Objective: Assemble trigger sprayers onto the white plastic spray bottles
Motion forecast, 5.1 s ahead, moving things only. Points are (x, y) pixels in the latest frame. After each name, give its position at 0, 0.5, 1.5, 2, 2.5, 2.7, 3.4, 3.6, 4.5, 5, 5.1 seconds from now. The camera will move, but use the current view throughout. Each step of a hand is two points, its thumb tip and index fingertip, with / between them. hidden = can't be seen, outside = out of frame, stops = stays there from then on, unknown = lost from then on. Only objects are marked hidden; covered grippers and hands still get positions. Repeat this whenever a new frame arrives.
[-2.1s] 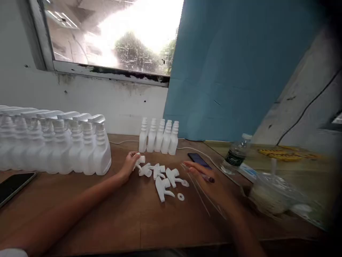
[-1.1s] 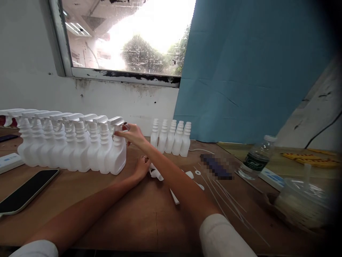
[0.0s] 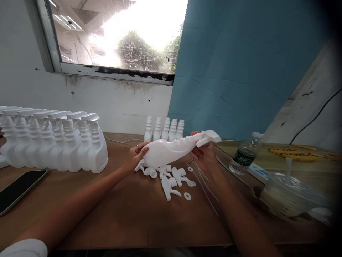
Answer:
screwdriver with translucent handle: hidden hidden (231, 165) (230, 168) (218, 152) (214, 155) (195, 169) (193, 175) (183, 176) (186, 169) (186, 168)
white plastic spray bottle: (167, 151) (164, 153) (146, 139) (141, 135) stops
white trigger sprayer head: (208, 138) (204, 138) (252, 139) (234, 139) (207, 144) (178, 156) (159, 174) (158, 175) stops
thin plastic dip tube: hidden hidden (205, 178) (225, 200) (221, 191) (204, 193) hidden hidden hidden hidden hidden
right hand: (196, 141)/(194, 136) (193, 141)/(193, 138) (243, 143)/(236, 142) (224, 147)/(230, 157) (208, 148)/(207, 146) (184, 159)/(181, 158) (177, 163)/(180, 169) (174, 167)/(184, 178) (169, 167)/(178, 177) (172, 161)/(177, 170) (172, 161)/(177, 170)

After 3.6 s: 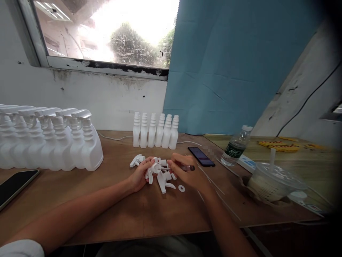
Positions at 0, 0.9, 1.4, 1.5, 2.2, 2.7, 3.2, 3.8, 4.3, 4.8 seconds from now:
screwdriver with translucent handle: (186, 168) (176, 169) (179, 162) (179, 161) (176, 168) (171, 174) (195, 159) (197, 159) (200, 163) (201, 162)
white trigger sprayer head: (153, 170) (153, 169) (151, 170) (151, 170) (148, 166) (147, 166) (138, 152) (136, 157) (138, 160) (138, 160)
small white ring gasket: hidden hidden hidden hidden hidden (148, 159) (179, 151) (185, 164) stops
left hand: (156, 159)/(156, 163) (154, 159)/(154, 163) (154, 159)/(156, 165) (153, 159)/(155, 165) (150, 156)/(153, 162) (150, 155)/(153, 165) (139, 147)/(139, 145) (135, 150)/(135, 154) (135, 143)/(134, 141) (90, 114)/(82, 109)
right hand: (168, 162)/(177, 171) (164, 162)/(173, 170) (166, 155)/(171, 164) (166, 155)/(171, 164) (162, 161)/(162, 169) (158, 169)/(150, 165) (182, 154)/(178, 156) (185, 157)/(190, 166) (189, 164)/(194, 171) (192, 161)/(193, 166)

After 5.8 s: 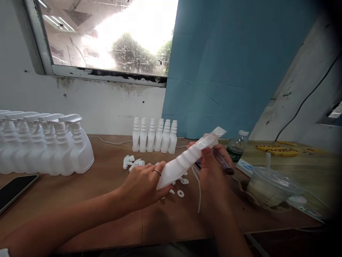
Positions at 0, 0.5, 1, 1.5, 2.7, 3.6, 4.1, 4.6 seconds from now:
screwdriver with translucent handle: (221, 161) (214, 158) (208, 156) (205, 155) (176, 166) (167, 180) (165, 180) (169, 177)
white plastic spray bottle: (179, 166) (149, 182) (125, 129) (124, 135) (128, 137) stops
white trigger sprayer head: (211, 138) (236, 174) (245, 136) (192, 150) (143, 174) (143, 182) (140, 176) (144, 170)
left hand: (172, 186)/(169, 168) (135, 170)/(143, 197) (123, 133)/(118, 130) (128, 142)/(121, 138) (146, 165)/(148, 168) (150, 169)/(148, 174) (146, 165)/(145, 171) (143, 160)/(146, 163)
right hand: (202, 145)/(205, 148) (234, 176)/(218, 159) (240, 141)/(237, 137) (194, 153)/(199, 158) (162, 160)/(156, 163) (157, 183)/(160, 186) (154, 180)/(154, 183) (158, 172)/(149, 171)

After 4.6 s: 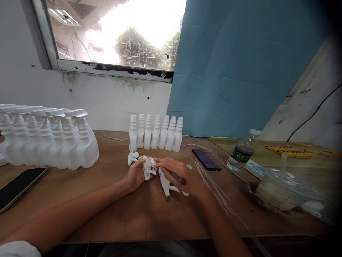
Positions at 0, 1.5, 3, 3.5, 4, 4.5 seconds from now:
screwdriver with translucent handle: (175, 176) hidden (200, 168) (200, 163) (200, 158) (219, 171)
white plastic spray bottle: (88, 147) (88, 147) (88, 147) (89, 146) (104, 146) (179, 211)
white trigger sprayer head: (149, 168) (143, 180) stops
white trigger sprayer head: (77, 114) (77, 114) (77, 114) (82, 111) (108, 107) (196, 154)
left hand: (148, 157)/(151, 160) (153, 159)/(152, 156) (163, 147)/(164, 142) (100, 105)/(84, 112) (111, 107)/(110, 101) (205, 174)/(194, 131)
right hand: (165, 170)/(155, 169) (204, 176)/(203, 177) (194, 169)/(193, 171) (190, 162)/(189, 168) (184, 151)/(181, 157) (186, 159)/(190, 164)

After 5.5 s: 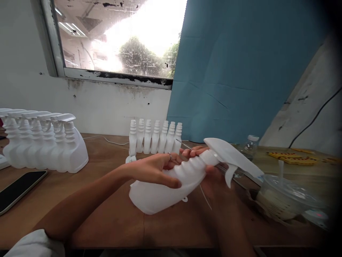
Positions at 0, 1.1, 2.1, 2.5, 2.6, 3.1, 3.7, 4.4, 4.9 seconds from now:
screwdriver with translucent handle: hidden (224, 157) (201, 169) (184, 169) (182, 170) (185, 171) (194, 167) (197, 160) (203, 157)
white plastic spray bottle: (163, 188) (124, 140) stops
white trigger sprayer head: (227, 158) (209, 149) (154, 147) (157, 150) (158, 151) (158, 150) (160, 157) (135, 162) (131, 177)
left hand: (182, 188)/(187, 176) (128, 135)/(121, 131) (160, 138)/(158, 144) (163, 148)/(160, 150) (164, 148)/(160, 149) (164, 147)/(160, 149) (167, 150)/(163, 161) (139, 166)/(138, 162) (134, 174)/(139, 171)
right hand: (206, 166)/(198, 156) (206, 151)/(209, 152) (186, 153)/(182, 154) (171, 162)/(172, 165) (169, 161)/(171, 166) (172, 157)/(173, 166) (176, 155)/(179, 164) (186, 153)/(186, 164) (190, 150)/(189, 161)

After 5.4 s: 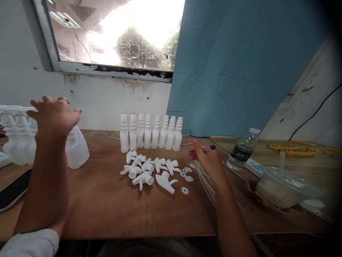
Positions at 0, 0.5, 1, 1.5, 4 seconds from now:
screwdriver with translucent handle: (207, 148) (210, 154) (213, 179) (224, 160) (224, 151)
white plastic spray bottle: (76, 148) (103, 149) (171, 219) (170, 194) (116, 135)
white trigger sprayer head: (82, 113) (104, 112) (173, 157) (196, 137) (211, 137)
left hand: (86, 106)/(71, 104) (106, 108)/(96, 96) (179, 153)/(164, 146) (183, 184)/(177, 178) (123, 128)/(113, 127)
right hand: (193, 141)/(191, 153) (192, 142)/(187, 148) (174, 171)/(178, 172) (197, 146)/(197, 154) (212, 140)/(216, 137)

